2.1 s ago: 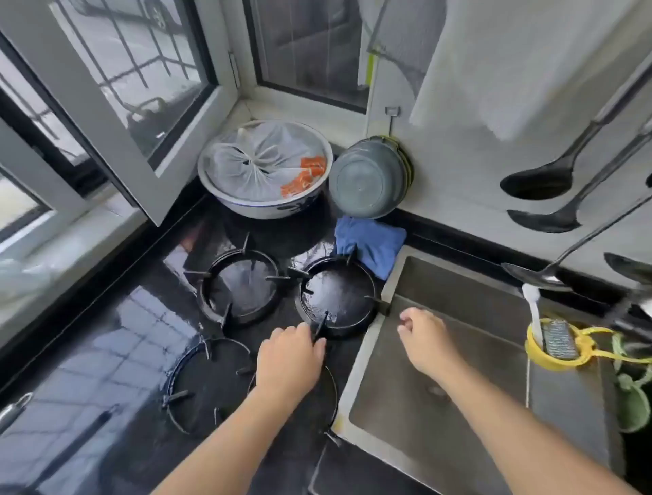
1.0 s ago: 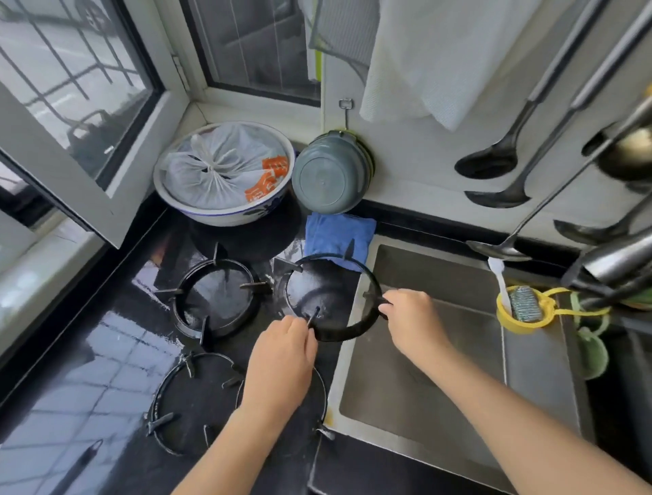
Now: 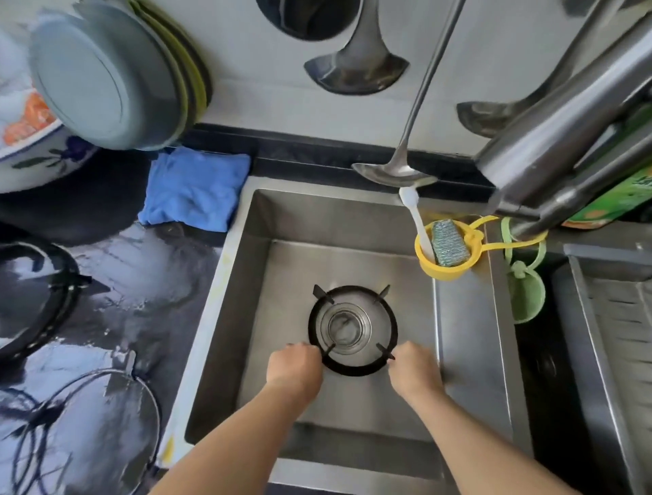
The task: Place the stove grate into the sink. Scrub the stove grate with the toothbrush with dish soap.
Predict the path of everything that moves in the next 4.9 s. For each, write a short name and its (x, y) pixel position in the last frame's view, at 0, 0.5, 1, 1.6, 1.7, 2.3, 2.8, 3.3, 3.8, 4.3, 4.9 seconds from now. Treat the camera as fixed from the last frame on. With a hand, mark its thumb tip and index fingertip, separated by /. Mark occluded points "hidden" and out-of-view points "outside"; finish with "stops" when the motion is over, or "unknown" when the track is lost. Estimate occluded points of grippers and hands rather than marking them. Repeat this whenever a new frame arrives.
white toothbrush: (418, 219) (418, 219) (418, 219) (421, 213) (445, 225) outside outside outside (651, 318) (427, 348) (412, 336)
thin metal faucet lever: hidden (500, 181) (500, 181) (500, 181) (500, 181) (500, 181) (500, 181) (500, 181) (500, 181) (517, 166) (501, 167)
left hand: (310, 360)/(310, 358) (299, 373)/(305, 384) (458, 325)/(467, 335) (435, 217)/(420, 217) (457, 230)/(449, 228) outside outside outside outside (440, 308)/(450, 291) (427, 295)/(430, 268)
right hand: (391, 360)/(395, 366) (410, 364)/(409, 374) (651, 346)/(583, 341) (631, 383)/(612, 367) (617, 376)/(606, 362) outside outside outside outside (513, 180)/(515, 173) (506, 190)/(505, 180)

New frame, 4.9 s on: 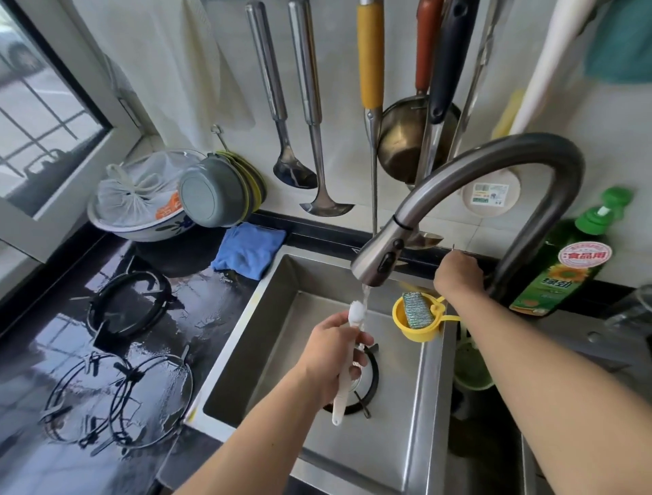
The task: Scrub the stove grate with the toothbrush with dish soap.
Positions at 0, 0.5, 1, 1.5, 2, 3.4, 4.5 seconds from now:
black round stove grate: (354, 381) (354, 381) (354, 381) (354, 381) (354, 381) (354, 381) (340, 375)
white toothbrush: (346, 363) (323, 397) (249, 441) (209, 435) (305, 378) (321, 380) (374, 375)
left hand: (355, 335)/(364, 320) (332, 367)/(341, 348) (269, 358)/(257, 378) (243, 353)/(239, 374) (312, 322)/(309, 336) (311, 321)/(327, 348) (317, 366)/(314, 365)
right hand: (451, 274)/(455, 267) (456, 270)/(469, 261) (423, 408)/(411, 402) (356, 444)/(344, 438) (362, 359)/(352, 362) (318, 379)/(315, 386) (377, 364)/(368, 367)

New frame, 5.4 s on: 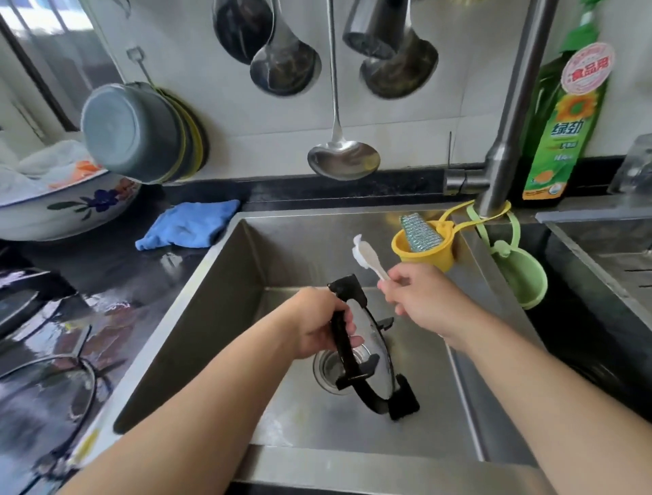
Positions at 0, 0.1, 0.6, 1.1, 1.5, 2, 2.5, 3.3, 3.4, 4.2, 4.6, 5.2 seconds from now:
white toothbrush: (383, 276) (384, 287) (370, 286) (402, 289) (402, 291) (388, 301) (379, 289) (398, 316) (398, 317) (392, 316) (393, 302) (415, 331)
left hand: (338, 309)/(348, 310) (341, 311)/(353, 310) (350, 305)/(362, 305) (356, 304)/(365, 298) (357, 303)/(368, 296) (349, 302)/(360, 298) (351, 305)/(363, 305) (344, 303)/(357, 302) (344, 302)/(356, 303) (350, 305)/(362, 301) (359, 308)/(372, 307) (345, 303)/(354, 304)
right hand: (381, 280)/(380, 293) (384, 292)/(386, 303) (372, 281)/(381, 295) (402, 285)/(418, 305) (404, 286)/(424, 304) (391, 296)/(405, 312) (384, 285)/(394, 301) (385, 301)/(392, 326) (387, 305)/(393, 329) (386, 309)/(385, 318) (383, 286)/(396, 303) (401, 317)/(411, 339)

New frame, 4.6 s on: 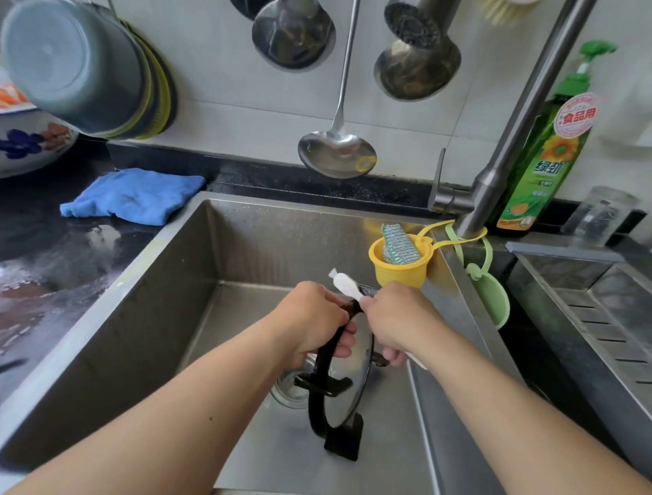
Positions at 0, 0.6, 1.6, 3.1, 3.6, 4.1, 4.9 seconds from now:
black round stove grate: (339, 374) (333, 372) (316, 371) (341, 299) (346, 296) (338, 299) (340, 288)
white toothbrush: (373, 314) (392, 348) (396, 270) (352, 282) (361, 252) (346, 279) (344, 276)
left hand: (336, 318)/(349, 318) (322, 310)/(332, 312) (336, 303)/(327, 322) (301, 251)/(292, 270) (312, 239)/(297, 269) (295, 237)/(282, 273) (292, 237)/(275, 259)
right hand: (364, 296)/(376, 317) (379, 331)/(386, 355) (408, 272)/(405, 293) (361, 282)/(364, 326) (366, 254)/(362, 299) (354, 282)/(353, 327) (351, 282)/(353, 318)

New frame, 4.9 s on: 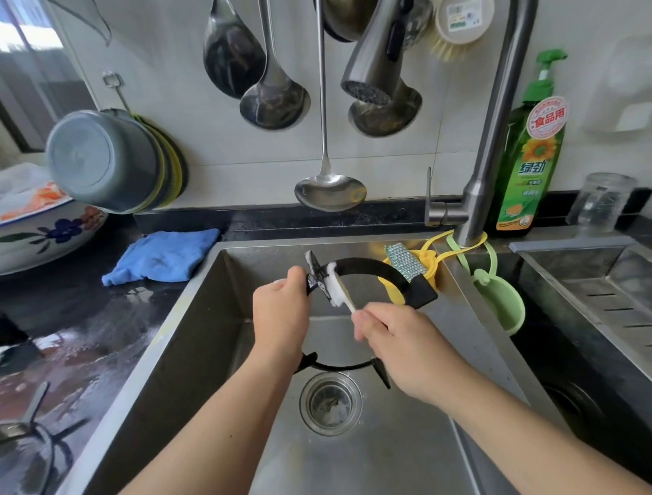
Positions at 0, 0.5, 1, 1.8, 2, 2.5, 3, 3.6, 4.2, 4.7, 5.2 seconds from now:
black round stove grate: (349, 314) (346, 315) (350, 323) (352, 316) (353, 318) (351, 315) (349, 317) (354, 315) (344, 324) (342, 326) (350, 341)
white toothbrush: (349, 304) (341, 290) (357, 286) (393, 283) (375, 287) (374, 285) (368, 290) (363, 289) (359, 287) (366, 309) (373, 311)
left hand: (300, 274)/(287, 298) (300, 276)/(289, 299) (309, 275)/(297, 305) (306, 261)/(303, 304) (306, 263)/(303, 308) (312, 260)/(313, 314) (300, 257)/(297, 309) (310, 262)/(314, 308) (306, 263)/(311, 314) (320, 280)/(337, 312) (328, 291)/(339, 314)
right hand: (356, 309)/(364, 342) (346, 296)/(351, 329) (361, 291)/(363, 327) (389, 283)/(400, 317) (375, 287)/(386, 321) (373, 285)/(385, 323) (369, 290)/(380, 325) (367, 289)/(374, 322) (366, 288)/(362, 325) (366, 307)/(377, 326) (381, 306)/(388, 323)

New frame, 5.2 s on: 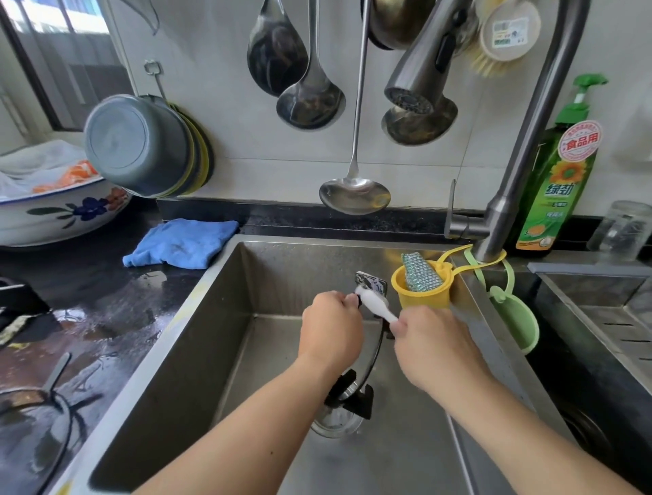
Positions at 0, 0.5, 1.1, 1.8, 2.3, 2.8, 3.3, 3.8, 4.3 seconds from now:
black round stove grate: (362, 345) (354, 327) (359, 318) (390, 365) (375, 343) (382, 331) (376, 337) stops
white toothbrush: (389, 317) (383, 320) (447, 315) (438, 300) (427, 295) (419, 301) (375, 323) (395, 307) (416, 339)
left hand: (344, 294)/(353, 318) (326, 281)/(341, 298) (315, 284)/(316, 302) (373, 357)/(365, 361) (362, 326)/(353, 339) (366, 319)/(358, 336) (361, 319)/(358, 336) (359, 323)/(355, 333) (361, 317)/(361, 335)
right hand: (397, 313)/(403, 331) (391, 317)/(399, 339) (430, 280)/(422, 295) (427, 298)/(426, 313) (439, 283)/(430, 302) (424, 294)/(422, 332) (382, 314)/(388, 351) (404, 301)/(400, 332) (417, 314)/(409, 333)

